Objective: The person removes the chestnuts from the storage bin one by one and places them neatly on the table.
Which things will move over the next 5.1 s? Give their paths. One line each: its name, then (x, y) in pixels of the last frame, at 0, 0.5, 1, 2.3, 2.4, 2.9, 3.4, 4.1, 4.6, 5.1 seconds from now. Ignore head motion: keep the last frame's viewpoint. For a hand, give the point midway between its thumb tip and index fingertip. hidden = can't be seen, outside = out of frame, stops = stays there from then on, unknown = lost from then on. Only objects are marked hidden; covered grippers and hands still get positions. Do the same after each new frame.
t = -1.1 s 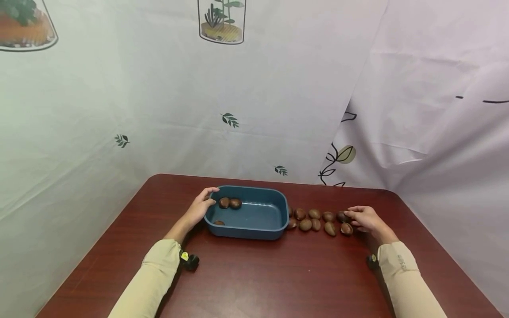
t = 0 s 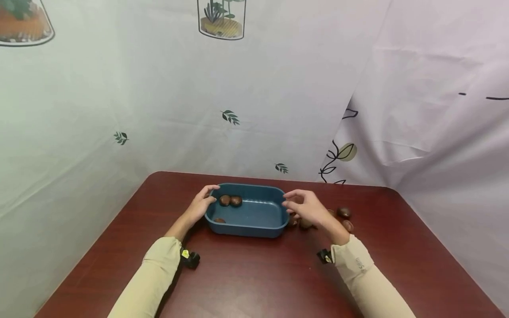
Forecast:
right hand: (281, 203) (254, 215) (245, 219) (229, 240) (229, 241) (223, 248) (221, 253) (220, 257) (220, 257) (221, 247)

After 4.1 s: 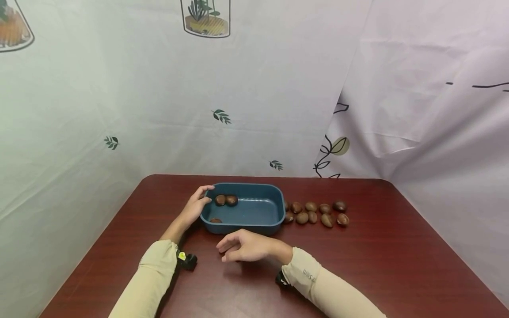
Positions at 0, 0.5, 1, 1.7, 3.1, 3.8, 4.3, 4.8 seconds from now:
brown chestnut: (231, 200) (231, 200) (231, 200) hidden hidden hidden (241, 208) (275, 208)
right hand: (215, 257) (215, 258) (215, 248) (220, 211) (204, 216) (206, 219) (226, 218) (266, 213)

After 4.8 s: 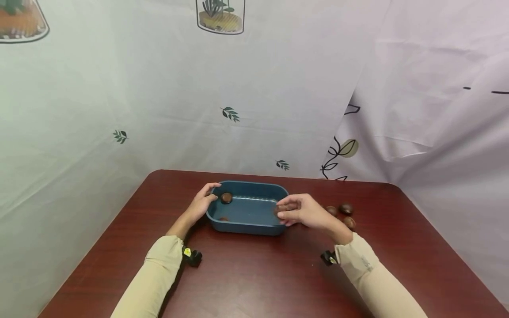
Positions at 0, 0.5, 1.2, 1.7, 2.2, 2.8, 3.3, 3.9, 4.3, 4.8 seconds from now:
brown chestnut: (283, 209) (310, 220) (316, 236) (311, 234) stops
right hand: (274, 213) (302, 226) (312, 237) (310, 235) (313, 227) (269, 219) (240, 208) (216, 218) (214, 223) (214, 223)

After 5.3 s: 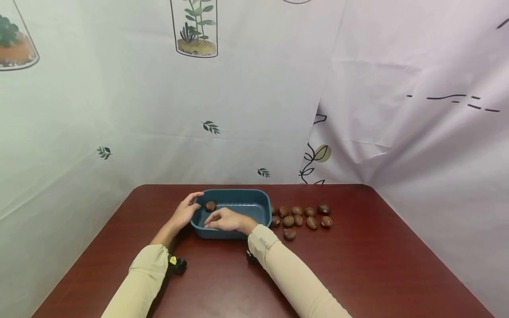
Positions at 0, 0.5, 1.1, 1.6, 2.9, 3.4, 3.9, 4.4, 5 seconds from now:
brown chestnut: hidden (218, 210) (251, 207) (273, 217) (275, 227) (274, 229) stops
right hand: (199, 229) (200, 216) (242, 211) (265, 221) (267, 231) (267, 231) (260, 208) (228, 224) (209, 213)

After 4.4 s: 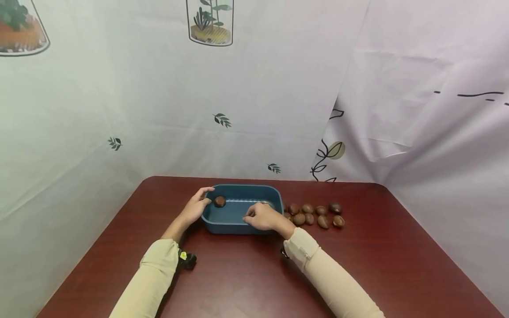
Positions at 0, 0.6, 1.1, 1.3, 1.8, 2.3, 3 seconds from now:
brown chestnut: (220, 201) (220, 201) (215, 206) (216, 208) (239, 200) (299, 212) (314, 233)
right hand: (239, 221) (219, 209) (203, 213) (202, 217) (230, 205) (294, 213) (311, 236)

